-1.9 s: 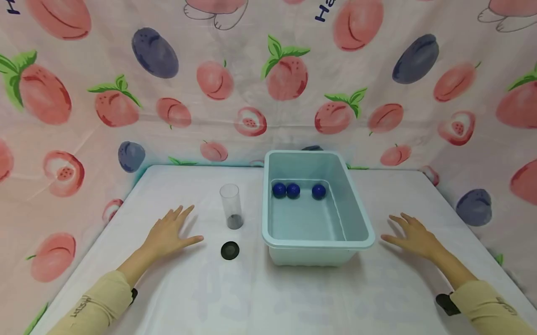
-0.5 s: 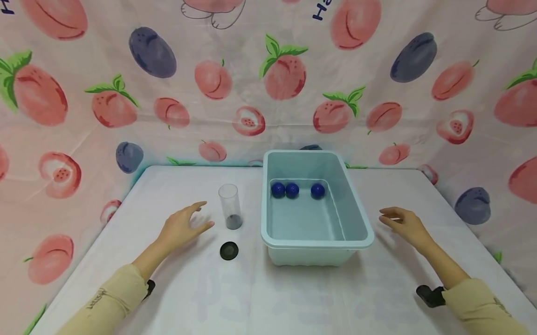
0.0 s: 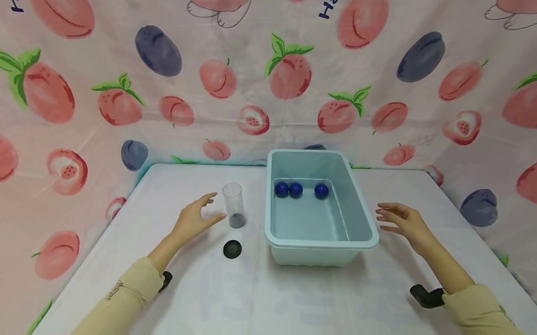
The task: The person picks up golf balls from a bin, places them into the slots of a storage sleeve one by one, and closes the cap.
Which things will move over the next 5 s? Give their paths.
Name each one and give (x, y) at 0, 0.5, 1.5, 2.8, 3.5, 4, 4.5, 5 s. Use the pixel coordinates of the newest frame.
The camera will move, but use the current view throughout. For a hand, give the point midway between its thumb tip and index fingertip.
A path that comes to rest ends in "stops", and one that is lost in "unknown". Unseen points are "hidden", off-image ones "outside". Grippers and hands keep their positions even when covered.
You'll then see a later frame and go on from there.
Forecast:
left hand: (223, 204) (234, 195) (242, 192) stops
right hand: (378, 208) (372, 206) (374, 185) (349, 147) (323, 145) (305, 151) (302, 156) (300, 167)

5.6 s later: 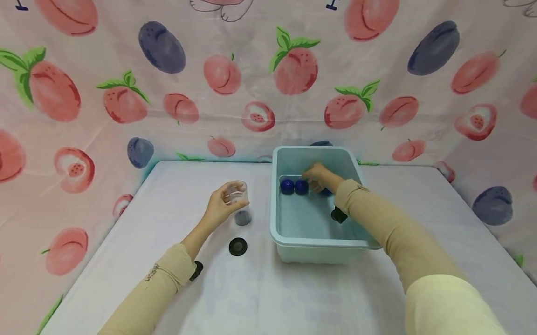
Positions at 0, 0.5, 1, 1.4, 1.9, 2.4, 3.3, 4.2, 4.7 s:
clear plastic storage sleeve: (240, 203) (241, 203) (241, 203) (241, 203) (241, 202) (241, 202) (241, 201) (243, 193) (241, 192)
blue golf ball: (301, 187) (301, 187) (300, 191) (301, 189) (301, 177) (302, 174) (305, 166) (301, 162) (291, 162)
left hand: (248, 194) (248, 194) (248, 194) (248, 194) (248, 194) (249, 195) (249, 193) (256, 184) (258, 181)
right hand: (304, 177) (303, 179) (303, 183) (302, 181) (303, 170) (308, 167) (307, 159) (304, 154) (296, 154)

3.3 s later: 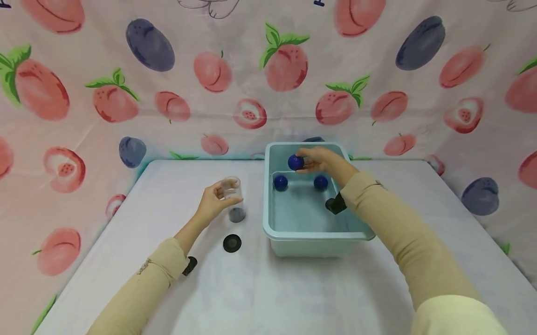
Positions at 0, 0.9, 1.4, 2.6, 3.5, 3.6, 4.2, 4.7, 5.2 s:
clear plastic storage sleeve: (234, 198) (236, 190) (233, 189) (241, 182) stops
blue golf ball: (295, 162) (292, 158) (283, 158) (268, 162) hidden hidden hidden hidden hidden
left hand: (242, 191) (248, 181) (250, 178) (258, 174) (259, 176) stops
right hand: (299, 156) (296, 151) (287, 150) (271, 154) (275, 154) (276, 154) (279, 154) (283, 156) (286, 161)

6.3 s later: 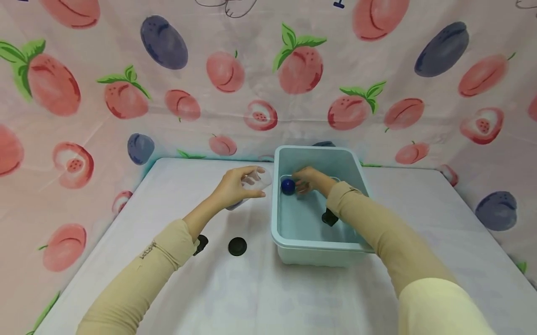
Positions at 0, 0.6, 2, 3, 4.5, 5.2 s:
blue golf ball: (288, 186) (287, 195) (301, 184) (298, 178) (277, 172) (252, 184)
right hand: (293, 177) (292, 187) (302, 177) (298, 170) (281, 163) (288, 161)

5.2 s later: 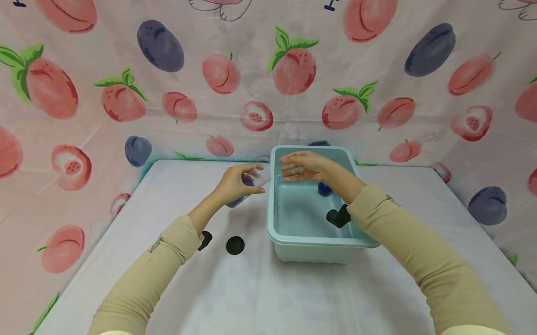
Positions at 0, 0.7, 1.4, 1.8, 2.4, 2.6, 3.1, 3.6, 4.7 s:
blue golf ball: (325, 189) (325, 189) (325, 189) (325, 189) (325, 189) (325, 189) (320, 189) (309, 193) (301, 188)
right hand: (283, 161) (295, 158) (309, 159) (315, 162) (324, 167) (323, 170) (320, 171) (313, 181) (303, 178)

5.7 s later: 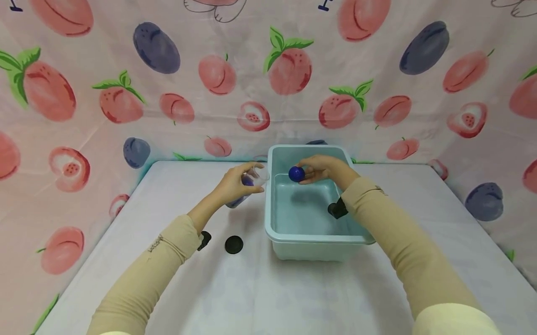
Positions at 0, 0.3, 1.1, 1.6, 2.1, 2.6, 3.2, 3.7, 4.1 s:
clear plastic storage sleeve: (247, 187) (247, 186) (250, 183) (247, 182) (248, 181) (246, 181) (241, 177) (237, 183) (225, 190)
blue golf ball: hidden hidden hidden hidden hidden hidden (237, 191) (234, 196) (224, 203)
blue golf ball: (247, 182) (247, 182) (249, 179) (247, 178) (246, 178) (244, 178) (240, 178) (237, 185) (225, 190)
blue golf ball: (296, 174) (294, 171) (282, 160) (271, 161) (257, 171) (254, 170) (246, 167) (240, 172) (226, 178)
left hand: (265, 178) (265, 177) (267, 172) (265, 171) (266, 170) (263, 170) (254, 165) (249, 168) (235, 175)
right hand: (298, 167) (297, 164) (285, 153) (275, 151) (271, 154) (270, 154) (266, 154) (261, 164) (249, 185)

